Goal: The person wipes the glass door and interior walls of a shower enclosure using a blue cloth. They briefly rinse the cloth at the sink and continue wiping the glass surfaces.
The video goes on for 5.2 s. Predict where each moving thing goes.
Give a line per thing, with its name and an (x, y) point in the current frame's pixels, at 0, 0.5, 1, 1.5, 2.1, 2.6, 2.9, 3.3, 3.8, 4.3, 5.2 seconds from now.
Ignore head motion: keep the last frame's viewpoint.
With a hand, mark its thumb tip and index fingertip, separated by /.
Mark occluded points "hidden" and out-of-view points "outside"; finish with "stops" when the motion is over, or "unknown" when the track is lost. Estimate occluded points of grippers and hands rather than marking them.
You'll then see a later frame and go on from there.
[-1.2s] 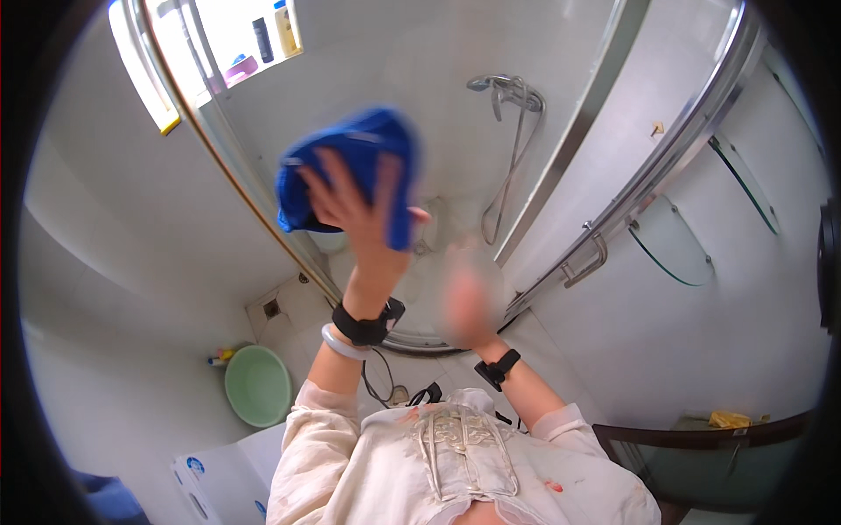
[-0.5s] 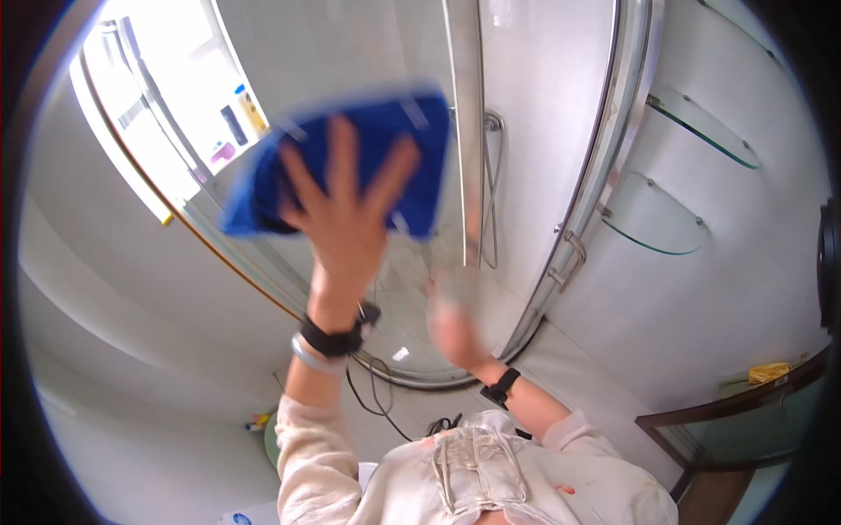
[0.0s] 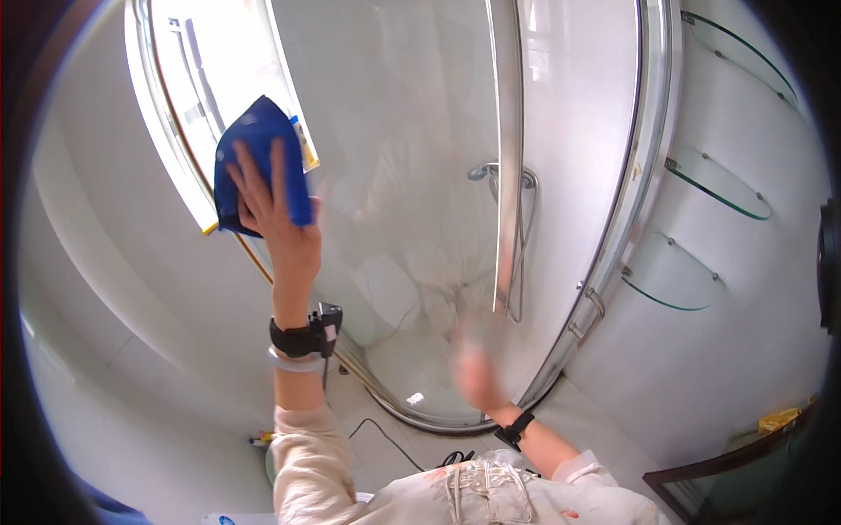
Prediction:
blue cloth: (261, 167) (323, 162) (403, 216) (400, 220) (284, 275) (292, 248) (361, 371) (399, 298) (317, 315) (384, 303) (433, 342)
curved glass sliding shower door: (368, 210) (374, 221) (386, 209) (395, 203) (403, 214) (410, 240) (402, 239) (417, 239) (426, 249) (399, 254) (386, 217)
left hand: (316, 188)/(280, 146) (368, 179)/(371, 138) (409, 251)/(447, 230) (402, 239)/(447, 221) (325, 283)/(287, 256) (342, 250)/(313, 217) (370, 360)/(361, 367) (450, 309)/(426, 279) (362, 321)/(329, 307) (428, 322)/(417, 294) (435, 361)/(469, 338)
right hand: (460, 365)/(458, 343) (462, 372)/(459, 355) (456, 376)/(454, 361) (465, 368)/(462, 349) (467, 368)/(468, 348) (473, 369)/(475, 346) (475, 365)/(476, 345) (479, 365)/(480, 353) (475, 369)/(474, 355) (467, 374)/(465, 361) (490, 364)/(500, 342)

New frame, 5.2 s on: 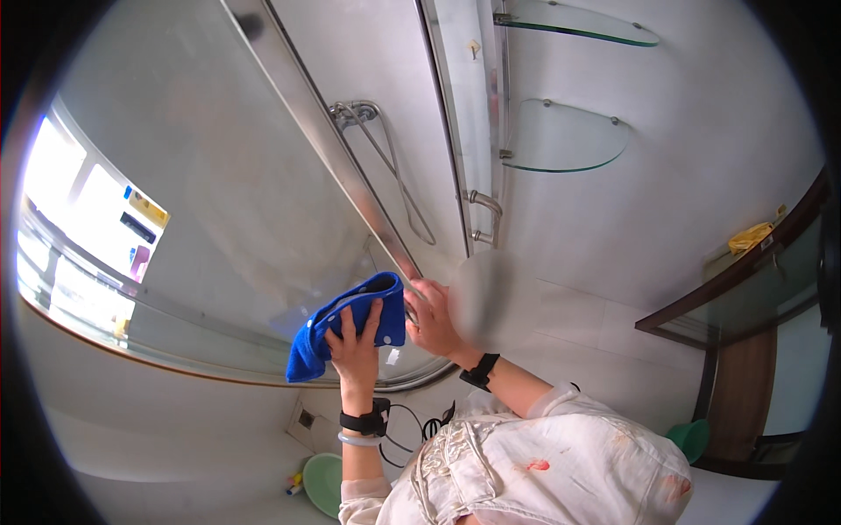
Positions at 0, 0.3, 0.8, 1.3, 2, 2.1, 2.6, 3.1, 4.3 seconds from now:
blue cloth: (347, 324) (378, 305) (387, 291) (196, 359) (354, 215) (294, 154) (190, 282) (179, 321) (335, 363)
curved glass sliding shower door: (230, 236) (264, 222) (274, 219) (288, 234) (231, 190) stops
left hand: (362, 339)/(377, 303) (380, 320)/(404, 284) (389, 304)/(415, 266) (222, 332)/(208, 340) (360, 299)/(366, 273) (342, 322)/(347, 297) (325, 363)/(325, 355) (317, 399)/(321, 393) (295, 442)/(295, 436)
right hand: (412, 315)/(407, 293) (444, 282)/(440, 260) (453, 256)/(458, 227) (467, 257)/(465, 247) (348, 256)/(343, 231) (291, 208)/(292, 157) (205, 288)/(178, 296) (170, 314)/(157, 316) (344, 364)/(318, 370)

